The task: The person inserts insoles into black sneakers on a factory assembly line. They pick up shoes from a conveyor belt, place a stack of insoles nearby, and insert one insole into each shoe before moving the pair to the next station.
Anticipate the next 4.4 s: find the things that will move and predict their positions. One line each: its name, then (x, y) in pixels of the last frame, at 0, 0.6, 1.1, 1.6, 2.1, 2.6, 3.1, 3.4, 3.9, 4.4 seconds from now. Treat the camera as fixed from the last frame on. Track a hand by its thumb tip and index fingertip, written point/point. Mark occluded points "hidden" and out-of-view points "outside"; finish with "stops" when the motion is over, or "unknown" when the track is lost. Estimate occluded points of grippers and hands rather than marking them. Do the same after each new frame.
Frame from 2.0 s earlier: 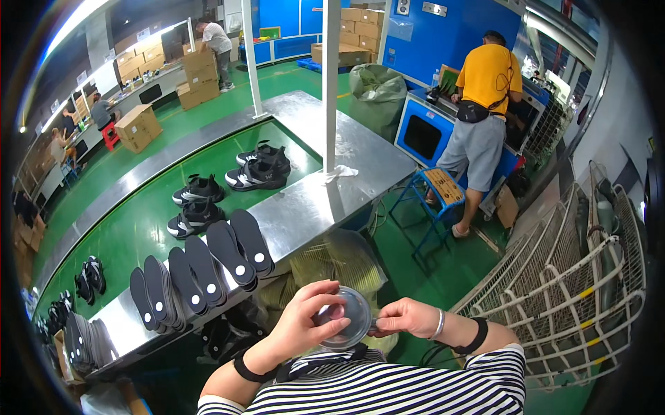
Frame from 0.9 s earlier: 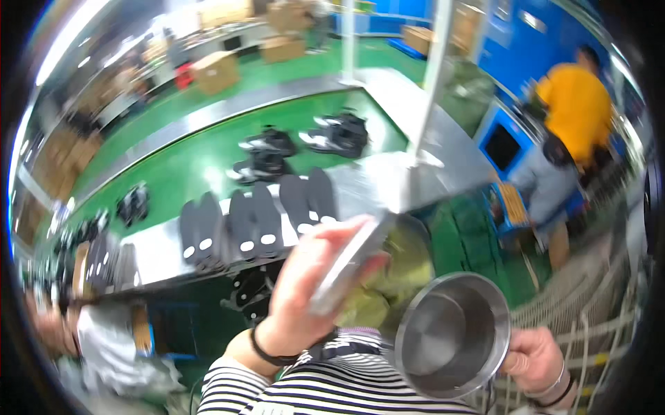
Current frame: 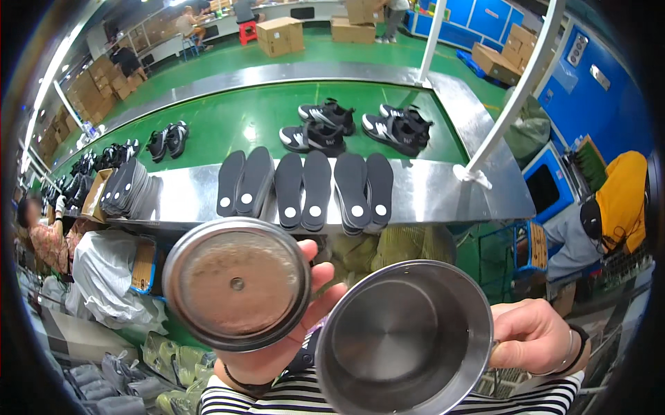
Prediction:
steel mug: (403, 340) (474, 336) (499, 309) (498, 304) (491, 307) (502, 307) (513, 305) (488, 321) (450, 306) (468, 234)
steel lid with red knob: (237, 283) (271, 294) (374, 278) (283, 304) (344, 312) (396, 312) (408, 332) (371, 312) (470, 287) (479, 220)
left hand: (198, 286)/(278, 237) (257, 286)/(348, 251) (330, 324)/(410, 224) (243, 299)/(298, 222) (274, 316)/(372, 226) (329, 346)/(411, 230) (351, 362)/(420, 253) (367, 293)/(400, 244) (472, 307)/(482, 260) (413, 269)/(410, 236)
right hand: (488, 362)/(476, 357) (528, 383)/(512, 377) (547, 380)/(526, 376) (547, 371)/(533, 358) (545, 371)/(531, 359) (551, 372)/(543, 354) (552, 362)/(543, 356) (537, 336)/(525, 335) (488, 308)/(475, 308) (498, 247)/(495, 252)

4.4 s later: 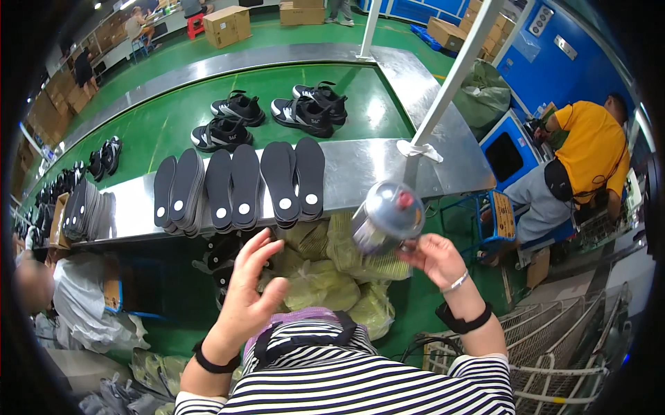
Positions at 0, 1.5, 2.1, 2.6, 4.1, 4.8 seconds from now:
steel mug: (380, 226) hidden (378, 151) stops
black and silver sneaker (left foot): (221, 136) (221, 136) (221, 136) (221, 136) (216, 150) (230, 145)
left hand: (286, 285)/(279, 246) (179, 326)/(181, 328) (156, 351)/(161, 352) (89, 211)/(78, 207) (130, 242)/(130, 217) (110, 216)/(112, 217)
right hand: (423, 240)/(420, 245) (274, 313)/(281, 320) (152, 280)/(155, 279) (150, 228)/(150, 221) (209, 139)/(211, 133) (226, 136)/(232, 130)

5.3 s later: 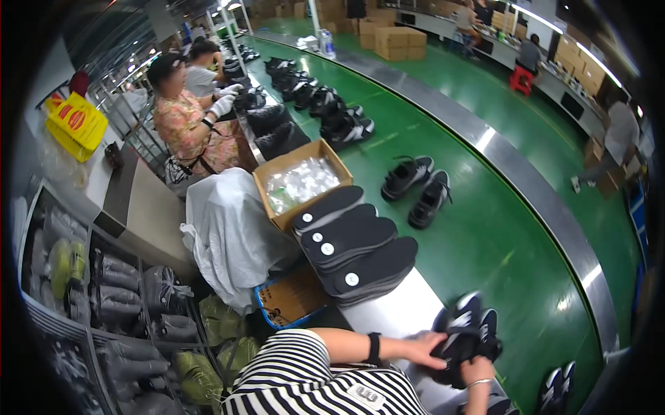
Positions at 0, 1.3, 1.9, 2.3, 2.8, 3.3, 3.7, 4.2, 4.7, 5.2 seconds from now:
black and silver sneaker (left foot): (457, 337) (429, 336) (431, 337) (429, 330) (419, 339) (423, 338) (425, 332) stops
black and silver sneaker (right foot): (486, 337) (467, 353) (467, 353) (467, 353) (467, 353) (467, 353) (467, 353) (464, 360) stops
single black insole: hidden (470, 378) (433, 360) (435, 345) outside outside hidden hidden hidden hidden
left hand: (439, 367)/(443, 334) (456, 339)/(456, 335) (461, 331)/(453, 331) (459, 328)/(452, 328) (454, 333)/(448, 332) (461, 340)/(456, 335) (461, 368)/(487, 356) (475, 352)/(478, 349) (476, 356)/(479, 351) (478, 358)/(480, 352)
right hand: (466, 362)/(473, 365) (455, 400)/(460, 402) (416, 384)/(434, 382) (428, 359)/(431, 361) outside outside outside outside (464, 363)/(475, 358) (466, 364)/(476, 362)

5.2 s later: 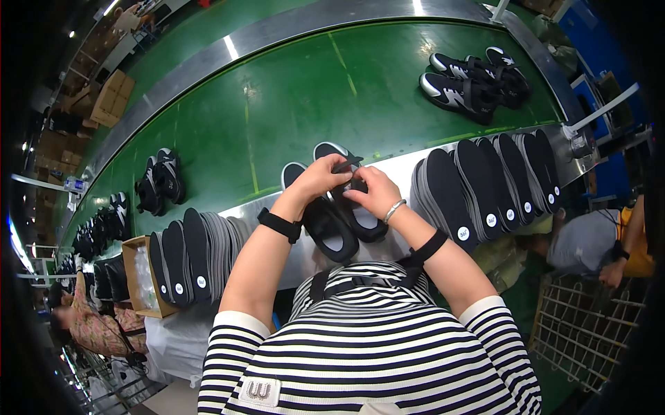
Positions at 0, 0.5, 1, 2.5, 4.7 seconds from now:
black and silver sneaker (right foot): (351, 193) (354, 191) (367, 202) (331, 210) (334, 207)
stack of black insoles: (444, 197) (444, 197) (444, 197) (444, 197) (416, 208)
stack of black insoles: (536, 174) (536, 174) (536, 174) (536, 174) (515, 177)
left hand: (351, 176)/(348, 170) (350, 175)/(349, 166) (371, 188)/(368, 174) (157, 240)/(150, 223) (411, 213)/(407, 213)
right hand: (351, 193)/(357, 178) (361, 190)/(353, 180) (375, 212)/(374, 211) (345, 233)/(350, 219) (519, 185)/(531, 176)

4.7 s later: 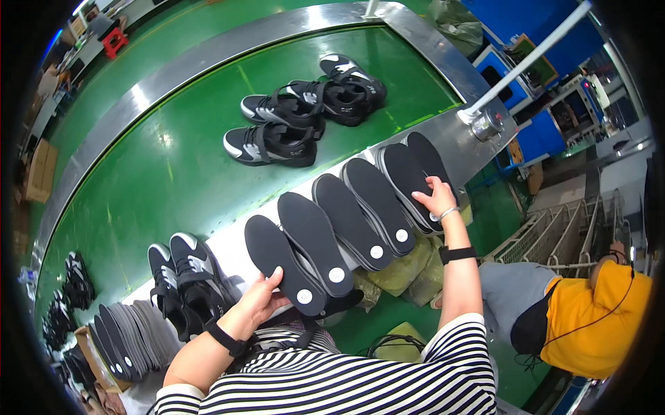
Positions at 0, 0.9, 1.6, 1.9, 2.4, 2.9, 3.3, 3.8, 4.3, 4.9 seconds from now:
stack of black insoles: (281, 264) (297, 257) (294, 259) (288, 268) (288, 268) (288, 268) (288, 268) (312, 250) (324, 243) (371, 203)
stack of black insoles: (315, 243) (315, 243) (315, 243) (315, 243) (315, 243) (315, 243) (315, 243) (315, 243) (315, 243) (404, 188)
stack of black insoles: (350, 222) (350, 222) (350, 222) (350, 222) (350, 222) (350, 222) (350, 222) (350, 222) (350, 222) (426, 184)
stack of black insoles: (378, 206) (378, 206) (378, 206) (378, 206) (378, 206) (378, 206) (378, 206) (378, 206) (378, 206) (445, 182)
stack of black insoles: (409, 187) (414, 192) (431, 174) (386, 181) (252, 250) (251, 267) (243, 258) stops
stack of black insoles: (431, 166) (431, 166) (431, 166) (431, 166) (431, 166) (438, 168) (423, 169) (463, 190) (425, 173) (498, 206)
left hand: (280, 268)/(283, 264) (293, 262)/(289, 260) (280, 271)/(276, 269) (328, 279)/(287, 235) (242, 254)/(272, 241) (247, 262)/(249, 265) (295, 274)/(270, 265) (324, 250)/(299, 247) (333, 244)/(306, 245) (386, 209)/(360, 211)
right hand: (414, 195)/(429, 179) (412, 199)/(412, 194) (435, 183)/(433, 171) (395, 226)/(387, 187) (409, 167)/(421, 143) (443, 181)/(448, 180) (422, 195)/(446, 175) (458, 205)/(456, 196) (425, 188)/(435, 179) (492, 227)/(491, 215)

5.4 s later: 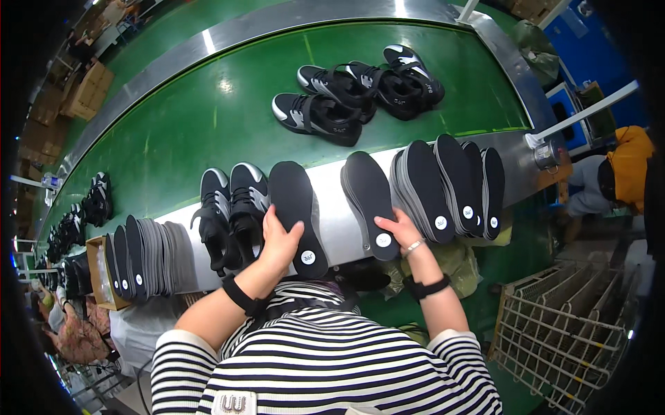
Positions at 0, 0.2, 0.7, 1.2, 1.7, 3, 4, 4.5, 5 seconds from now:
black and silver sneaker (left foot): (217, 221) (217, 221) (217, 221) (217, 221) (219, 221) (242, 227) (244, 227) (239, 227) (235, 224)
stack of black insoles: (492, 193) (492, 193) (490, 192) (499, 181) (481, 175) stops
stack of black insoles: (297, 218) (300, 215) (348, 206) (357, 206) (351, 199) (348, 210) stops
stack of black insoles: (370, 203) (372, 197) (385, 196) stops
single black insole: hidden hidden hidden hidden (322, 203) (177, 253) (200, 248) (182, 253) (182, 253)
small clear plastic film: hidden hidden hidden hidden hidden hidden hidden (250, 222) (230, 234)
left hand: (299, 223)/(273, 204) (308, 223)/(289, 218) (358, 219)/(340, 217) (369, 226)/(349, 219) (212, 221)/(213, 220) (236, 207)/(239, 204) (235, 208)/(239, 209) (238, 216)/(244, 215) (226, 205)/(232, 208)
right hand: (376, 221)/(378, 209) (382, 214)/(392, 200) (495, 221)/(499, 224) (504, 211)/(514, 211) (354, 221)/(369, 197) (262, 268)/(268, 259) (271, 274)/(277, 262) (247, 226)/(253, 231) (234, 237)/(236, 239)

